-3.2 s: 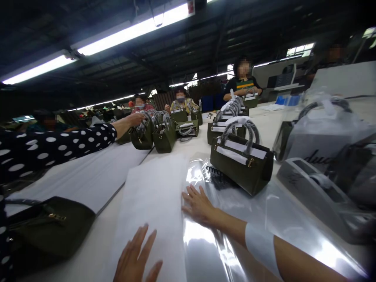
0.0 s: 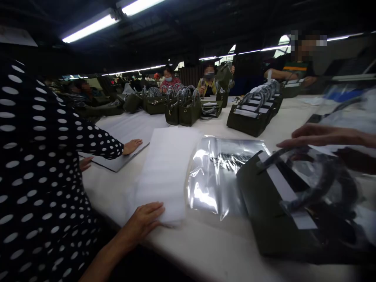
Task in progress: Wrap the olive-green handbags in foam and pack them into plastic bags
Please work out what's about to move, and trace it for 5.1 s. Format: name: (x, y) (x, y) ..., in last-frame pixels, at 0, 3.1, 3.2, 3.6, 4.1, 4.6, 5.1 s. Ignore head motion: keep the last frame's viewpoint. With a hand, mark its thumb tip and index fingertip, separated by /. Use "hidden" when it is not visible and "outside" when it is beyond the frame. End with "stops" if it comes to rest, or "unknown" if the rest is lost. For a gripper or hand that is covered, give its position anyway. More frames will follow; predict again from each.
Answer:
olive-green handbag: (294, 213) (209, 204) (209, 204) (209, 204) (209, 204) (209, 204) (217, 212)
single white foam sheet: hidden (214, 162) (213, 147) (199, 136) (222, 142) (223, 193) (223, 211)
right hand: (305, 140)/(279, 144) (223, 127)/(225, 128) (220, 115)/(219, 115) (207, 132)/(202, 138) (222, 137)/(210, 127) (241, 168)/(226, 181) (237, 186)/(241, 154)

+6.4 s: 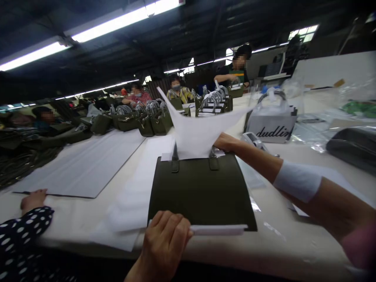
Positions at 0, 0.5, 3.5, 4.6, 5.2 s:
olive-green handbag: (201, 192) (226, 207) (213, 209) (215, 207) (209, 207)
single white foam sheet: (197, 141) (230, 213) (220, 184) (223, 184) (225, 186)
piece of clear tape: hidden hidden (276, 163) (249, 200) (256, 209)
left hand: (186, 224)/(190, 224) (216, 201)/(217, 204) (239, 211)/(243, 201) (239, 217)/(245, 206) (242, 224)/(260, 213)
right hand: (199, 134)/(197, 138) (216, 151)/(217, 154) (276, 161)/(283, 162) (250, 199)/(255, 193) (268, 182)/(267, 184)

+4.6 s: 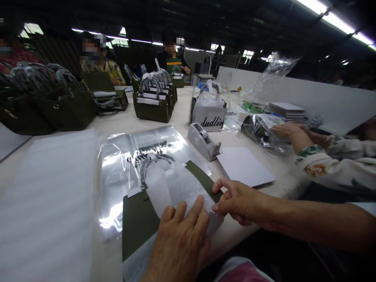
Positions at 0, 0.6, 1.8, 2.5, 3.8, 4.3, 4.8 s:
olive-green handbag: (170, 211) (173, 209) (179, 212) (179, 214) hidden hidden (174, 218)
single white foam sheet: (179, 196) (182, 198) (173, 206) (173, 207) hidden hidden (171, 216)
piece of clear tape: (211, 208) (218, 215) hidden hidden hidden hidden hidden
piece of clear tape: hidden hidden hidden hidden (220, 145) (218, 151) (197, 180)
left hand: (203, 235)/(207, 217) (207, 242)/(223, 221) (138, 241)/(132, 250) (123, 237)/(130, 238) unknown
right hand: (213, 210)/(214, 195) (230, 185)/(227, 185) (165, 233)/(133, 236) outside/(138, 255) (232, 147)/(230, 147) (219, 148)/(220, 151) unknown

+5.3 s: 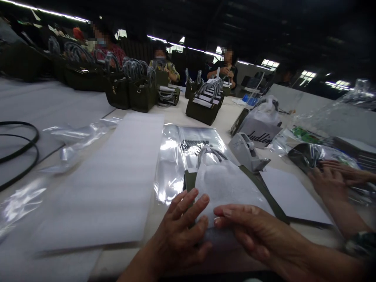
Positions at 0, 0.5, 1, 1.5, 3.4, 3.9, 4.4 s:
olive-green handbag: (232, 200) (230, 198) (230, 199) (234, 204) hidden (368, 181) (368, 181)
single white foam sheet: (229, 194) (227, 191) (229, 193) (234, 200) hidden (366, 177) (366, 177)
clear printed plastic bags: (185, 157) (185, 157) (185, 157) (185, 157) (185, 157) (198, 164) (201, 164)
piece of clear tape: (214, 219) (217, 218) (223, 238) (221, 242) hidden hidden hidden
left hand: (206, 242)/(208, 223) (205, 239)/(208, 225) (210, 240)/(213, 228) (203, 252)/(224, 239) (208, 205)/(212, 192) (211, 211)/(214, 204) (204, 197)/(206, 197)
right hand: (223, 210)/(218, 215) (223, 209)/(219, 224) (229, 216)/(230, 223) (259, 237)/(252, 248) unknown

